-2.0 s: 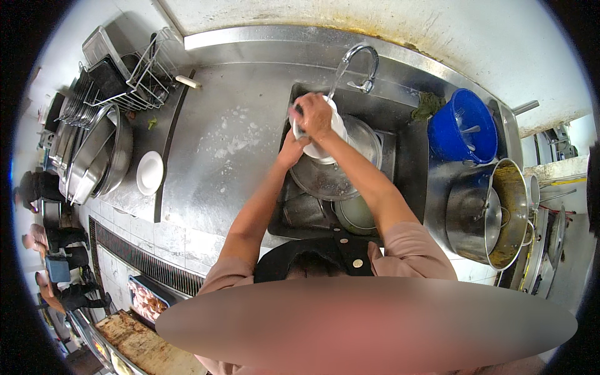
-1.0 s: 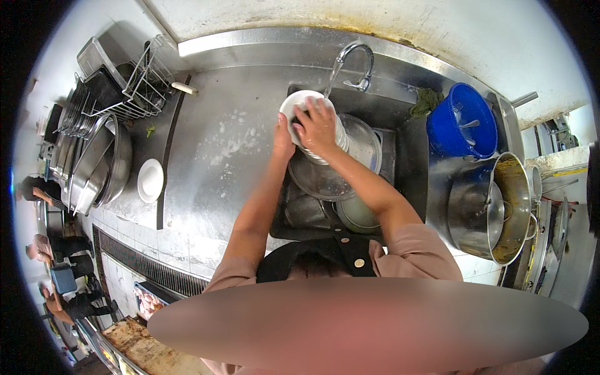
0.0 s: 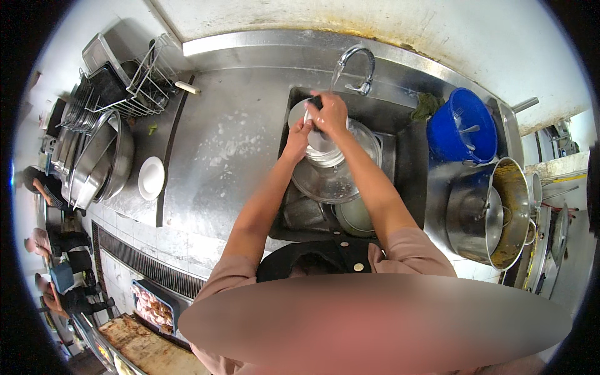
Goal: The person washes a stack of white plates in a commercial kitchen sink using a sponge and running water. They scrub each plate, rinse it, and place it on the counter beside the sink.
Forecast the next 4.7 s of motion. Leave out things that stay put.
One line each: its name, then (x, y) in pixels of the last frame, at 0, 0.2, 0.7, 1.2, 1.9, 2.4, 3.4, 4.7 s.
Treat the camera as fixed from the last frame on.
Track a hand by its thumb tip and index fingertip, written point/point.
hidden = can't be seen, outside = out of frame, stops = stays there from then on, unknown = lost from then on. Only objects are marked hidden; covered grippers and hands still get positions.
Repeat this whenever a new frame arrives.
small white plate: (314, 117) (309, 119) (308, 108) (316, 124) (306, 123) (318, 121) (177, 150) (149, 179)
shallow white bowl: hidden hidden hidden hidden hidden hidden (310, 116) (274, 86)
black scouring pad: (315, 103) (318, 99) (337, 105) (307, 113) (307, 130) (333, 103) (333, 120) (340, 111)
left hand: (311, 121)/(315, 116) (312, 129)/(313, 122) (294, 109)/(298, 109) (299, 116)/(309, 114) (282, 116)/(289, 115) (294, 114)/(304, 112) (164, 155)/(160, 153) (253, 87)/(257, 85)
right hand: (312, 101)/(323, 95) (306, 97)/(318, 98) (327, 92)/(335, 96) (312, 109)/(317, 101) (308, 124)/(310, 120) (323, 98)/(336, 90) (326, 109)/(336, 100) (328, 99)/(337, 93)

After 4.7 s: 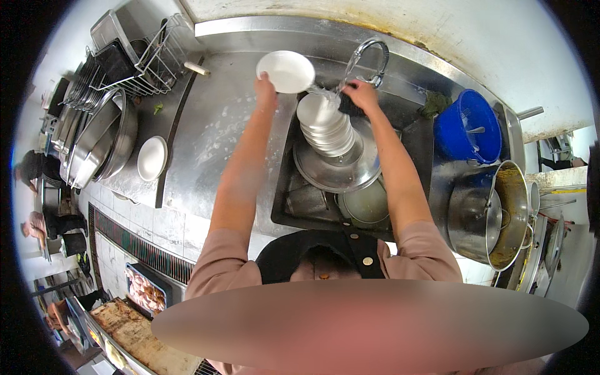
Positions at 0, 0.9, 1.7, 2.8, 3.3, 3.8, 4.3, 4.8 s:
shallow white bowl: (286, 71) (248, 77) stops
small white plate: (319, 110) (330, 112) (318, 117) (328, 105) (328, 103) (325, 106) (332, 115) (313, 100)
black scouring pad: (350, 101) (351, 101) (334, 107) hidden (322, 95) (344, 115) (326, 99) (335, 109)
left hand: (265, 71)/(268, 70) (317, 96)/(321, 96) (295, 102)/(304, 105) (333, 118)/(332, 109) (338, 113)/(337, 102) (307, 86)/(325, 95) (319, 112)/(323, 105) (305, 101)/(307, 100)
right hand: (339, 89)/(347, 84) (338, 93)/(341, 84) (324, 115)/(332, 94) (329, 85)/(332, 88) (313, 87)/(330, 84) (333, 121)/(346, 110) (319, 82)/(325, 84) (330, 96)/(336, 99)

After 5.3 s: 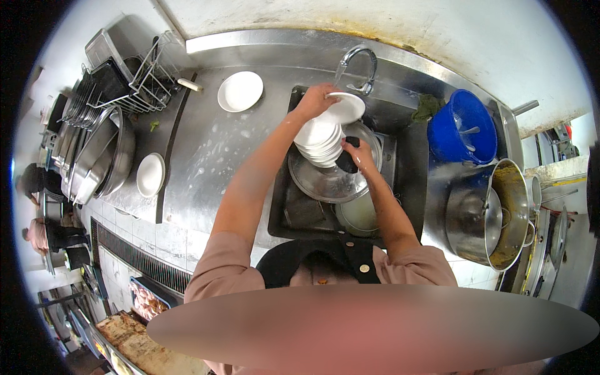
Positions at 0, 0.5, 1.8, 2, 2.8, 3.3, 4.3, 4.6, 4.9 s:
small white plate: (341, 108) (193, 129) (147, 162) stops
small white plate: (314, 128) (314, 128) (317, 122) (307, 124) (312, 120) (313, 118) (325, 124) stops
black scouring pad: (349, 156) (325, 123) (343, 121) (333, 121) (318, 104) (305, 119) (330, 117) (338, 107) (332, 105)
left hand: (338, 99)/(340, 92) (177, 135)/(169, 132) (167, 151)/(158, 159) (274, 119)/(286, 117) (311, 134)/(311, 121) (293, 111)/(301, 109) (324, 128)/(327, 117) (323, 132)/(324, 120) (321, 130)/(320, 120)
right hand: (342, 143)/(345, 144) (320, 122)/(330, 111) (332, 109)/(335, 104) (320, 111)/(323, 107) (302, 93)/(310, 96) (307, 113)/(319, 93) (327, 109)/(334, 101) (327, 86)/(332, 92) (313, 84)/(321, 86)

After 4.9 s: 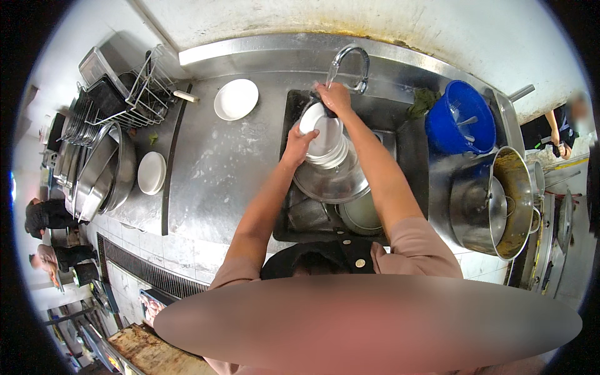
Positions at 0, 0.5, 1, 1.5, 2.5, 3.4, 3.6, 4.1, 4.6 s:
small white plate: (321, 128) (317, 116) (314, 115) (323, 129) (319, 137) (329, 102) (247, 102) (151, 173) (150, 172)
black scouring pad: (328, 106) (306, 110) (333, 116) (315, 101) (292, 129) (335, 150) (325, 139) (310, 131) (311, 97)
left hand: (319, 133)/(317, 122) (297, 112)/(308, 109) (295, 105)/(311, 111) (312, 120)/(320, 119) (311, 132)/(313, 125) (319, 97)/(324, 89) (232, 106)/(224, 98) (149, 183)/(145, 191) (269, 111)/(259, 97)
right hand: (307, 87)/(316, 88) (311, 106)/(317, 92) (324, 125)/(333, 114) (315, 97)/(318, 96) (288, 117)/(298, 114) (329, 134)/(332, 134) (316, 126)/(321, 122) (299, 119)/(304, 114) (312, 82)/(300, 87)

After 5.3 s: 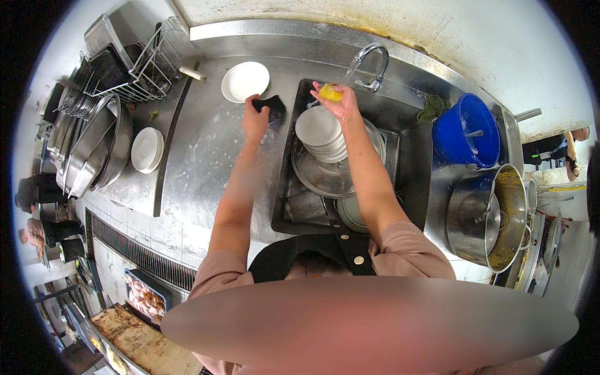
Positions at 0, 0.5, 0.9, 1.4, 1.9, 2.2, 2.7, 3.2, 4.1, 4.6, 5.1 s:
small white plate: (317, 126) (317, 126) (317, 126) (317, 126) (317, 126) (322, 126) (328, 117) (342, 112) (327, 110) (341, 115) (345, 99)
black scouring pad: (270, 109) (258, 117) stops
yellow sponge: (330, 93) (329, 98) (343, 114) (335, 108) (325, 105) (329, 111) (335, 121) (333, 94) (337, 127) (345, 92) (469, 93)
left hand: (268, 107)/(259, 95) (321, 96)/(317, 89) (337, 118)/(338, 110) (330, 115)/(330, 107) (322, 112)/(315, 98) (317, 136)/(300, 128) (315, 127)/(301, 115) (326, 114)/(329, 106) (309, 95)/(331, 100) (335, 121)/(339, 117) (337, 90)/(339, 90)
right hand: (336, 86)/(332, 82) (343, 83)/(323, 76) (356, 95)/(344, 81) (344, 73)/(336, 69) (322, 97)/(319, 97) (324, 126)/(325, 112) (339, 117)/(343, 115) (340, 101)/(349, 87) (339, 124)/(339, 114) (342, 85)/(342, 89) (463, 93)/(464, 97)

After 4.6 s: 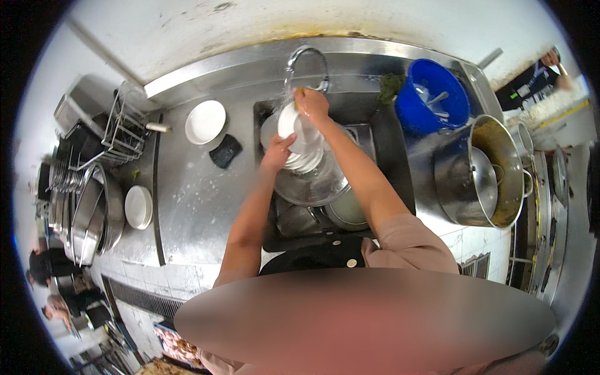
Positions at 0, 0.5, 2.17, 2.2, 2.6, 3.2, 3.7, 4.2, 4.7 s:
small white plate: (297, 127) (298, 109) (272, 137) (272, 135) (273, 129) (283, 136) (279, 139) (300, 121) (176, 147)
yellow sponge: (297, 102) (418, 60) hidden hidden (296, 117) (285, 110) (276, 104) (309, 148) (293, 121)
left hand: (294, 134)/(298, 129) (288, 104)/(291, 102) (279, 136)/(279, 128) (278, 134)/(278, 126) (265, 130)/(268, 127) (271, 128)/(281, 126) (273, 137)/(271, 133) (292, 112)/(290, 103) (170, 154)/(161, 156)
right hand: (291, 97)/(294, 100) (412, 62)/(415, 65) (260, 120)/(269, 118) (263, 113)/(271, 114) (286, 121)/(293, 107) (279, 136)/(279, 118) (267, 117)/(278, 113) (304, 135)/(300, 137) (288, 124)/(297, 115)

